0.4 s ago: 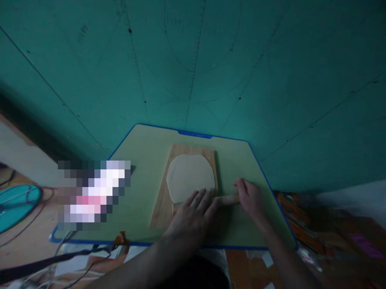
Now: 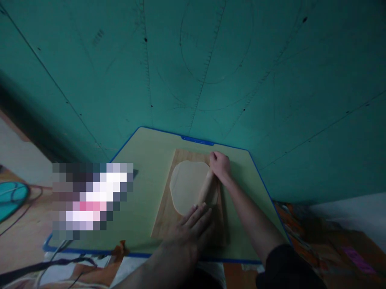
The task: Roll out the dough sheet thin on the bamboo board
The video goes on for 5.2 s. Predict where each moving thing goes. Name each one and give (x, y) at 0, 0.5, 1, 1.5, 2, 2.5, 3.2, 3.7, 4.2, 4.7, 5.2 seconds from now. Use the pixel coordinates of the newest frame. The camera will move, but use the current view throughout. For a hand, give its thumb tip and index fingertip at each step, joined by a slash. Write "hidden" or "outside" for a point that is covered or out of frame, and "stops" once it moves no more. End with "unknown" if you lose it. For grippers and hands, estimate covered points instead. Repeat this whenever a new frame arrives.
wooden rolling pin: (204, 189) (192, 189) (199, 186) (187, 196) (201, 187) (178, 193) (171, 195) (202, 190) (192, 198) (194, 172) (198, 196)
left hand: (201, 242)/(217, 225) (218, 248)/(224, 230) (230, 244)/(230, 228) (204, 268)/(208, 237) (224, 232)/(223, 218) (189, 237)/(193, 224) (168, 244)/(177, 216) (203, 236)/(213, 219) (182, 213)/(186, 192) (193, 150)/(188, 151) (191, 207)/(195, 188)
right hand: (211, 152)/(209, 160) (174, 155)/(174, 152) (181, 157)/(181, 152) (165, 160)/(164, 155) (190, 165)/(185, 153) (167, 162)/(163, 157) (156, 164)/(156, 156) (204, 173)/(202, 163) (202, 205)/(199, 188) (201, 157)/(203, 152) (204, 216)/(201, 192)

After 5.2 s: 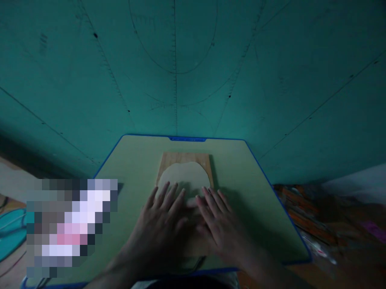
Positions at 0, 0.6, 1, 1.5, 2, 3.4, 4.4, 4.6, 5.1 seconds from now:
wooden rolling pin: (189, 202) (187, 187) (193, 177) (190, 188) (192, 164) (191, 190) (194, 204) (194, 199) (198, 220)
left hand: (183, 215)/(186, 194) (185, 189)/(185, 179) (192, 159)/(187, 156) (193, 194)/(191, 182) (189, 146)/(187, 148) (187, 205)/(190, 189) (175, 215)/(178, 207) (177, 189)/(175, 194) (179, 229)/(179, 203)
right hand: (198, 224)/(193, 197) (200, 184)/(200, 169) (202, 176)/(208, 163) (201, 207)/(207, 182) (200, 153)/(205, 150) (216, 196)/(212, 192) (229, 200)/(228, 206) unknown

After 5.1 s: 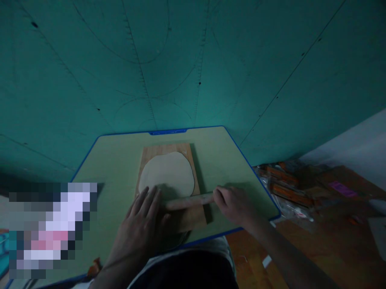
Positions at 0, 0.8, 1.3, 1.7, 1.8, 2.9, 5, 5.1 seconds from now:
wooden rolling pin: (183, 203) (183, 206) (182, 207) (184, 207) (183, 207) (183, 208) (178, 193) (179, 192)
left hand: (165, 213)/(162, 191) (172, 219)/(171, 200) (169, 221)/(172, 206) (169, 222)/(171, 206) (169, 222)/(172, 206) (174, 227)/(173, 207) unknown
right hand: (215, 191)/(215, 197) (212, 190)/(211, 197) (213, 194)/(214, 201) (213, 193)/(214, 201) (213, 193)/(215, 201) (213, 191)/(213, 200) (186, 157)/(183, 156) (187, 156)/(184, 155)

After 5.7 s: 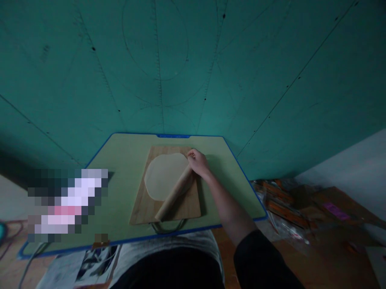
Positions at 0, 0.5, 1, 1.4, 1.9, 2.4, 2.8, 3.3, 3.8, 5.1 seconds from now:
wooden rolling pin: (177, 189) (180, 183) (173, 176) (160, 178) (154, 179) (150, 173) (154, 172) (159, 158) (159, 168) (159, 170)
right hand: (188, 158)/(186, 157) (189, 156)/(187, 154) (173, 153)/(168, 151) (151, 151)/(149, 150) (172, 158)/(168, 157) (156, 150)/(157, 150) (162, 165)/(164, 157) (170, 150)/(170, 148) (171, 183)/(163, 166) (193, 157)/(189, 152)

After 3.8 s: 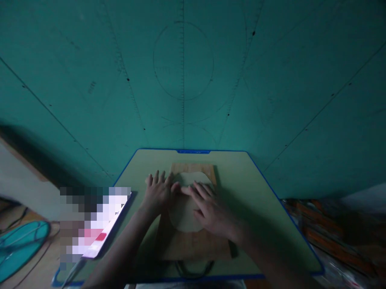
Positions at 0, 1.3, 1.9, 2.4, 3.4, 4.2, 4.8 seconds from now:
wooden rolling pin: (180, 189) (179, 191) (181, 174) (182, 203) (190, 189) (243, 211) (246, 213)
left hand: (175, 185)/(173, 177) (181, 197)/(173, 179) (189, 165)/(185, 163) (169, 216)/(170, 195) (184, 192)/(181, 192) (199, 220)/(186, 195) (202, 209)/(191, 188)
right hand: (194, 209)/(185, 189) (217, 180)/(213, 174) (224, 175)/(220, 171) (221, 178)/(217, 175) (218, 184)/(216, 179) (252, 172)/(255, 179) (257, 176)/(259, 182)

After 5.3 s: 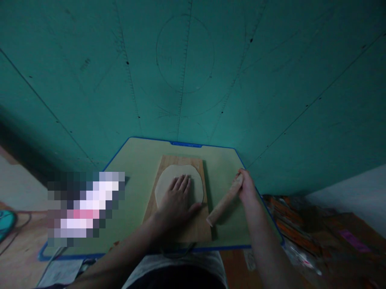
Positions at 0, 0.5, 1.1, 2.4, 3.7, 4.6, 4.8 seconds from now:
wooden rolling pin: (226, 201) (225, 202) (224, 202) hidden (162, 224) (155, 224) (156, 222)
left hand: (200, 203)/(191, 181) (204, 185)/(200, 171) (207, 196)/(204, 180) (176, 257)/(186, 231) (144, 277)/(166, 258) (131, 255)/(152, 236) (120, 252)/(146, 232)

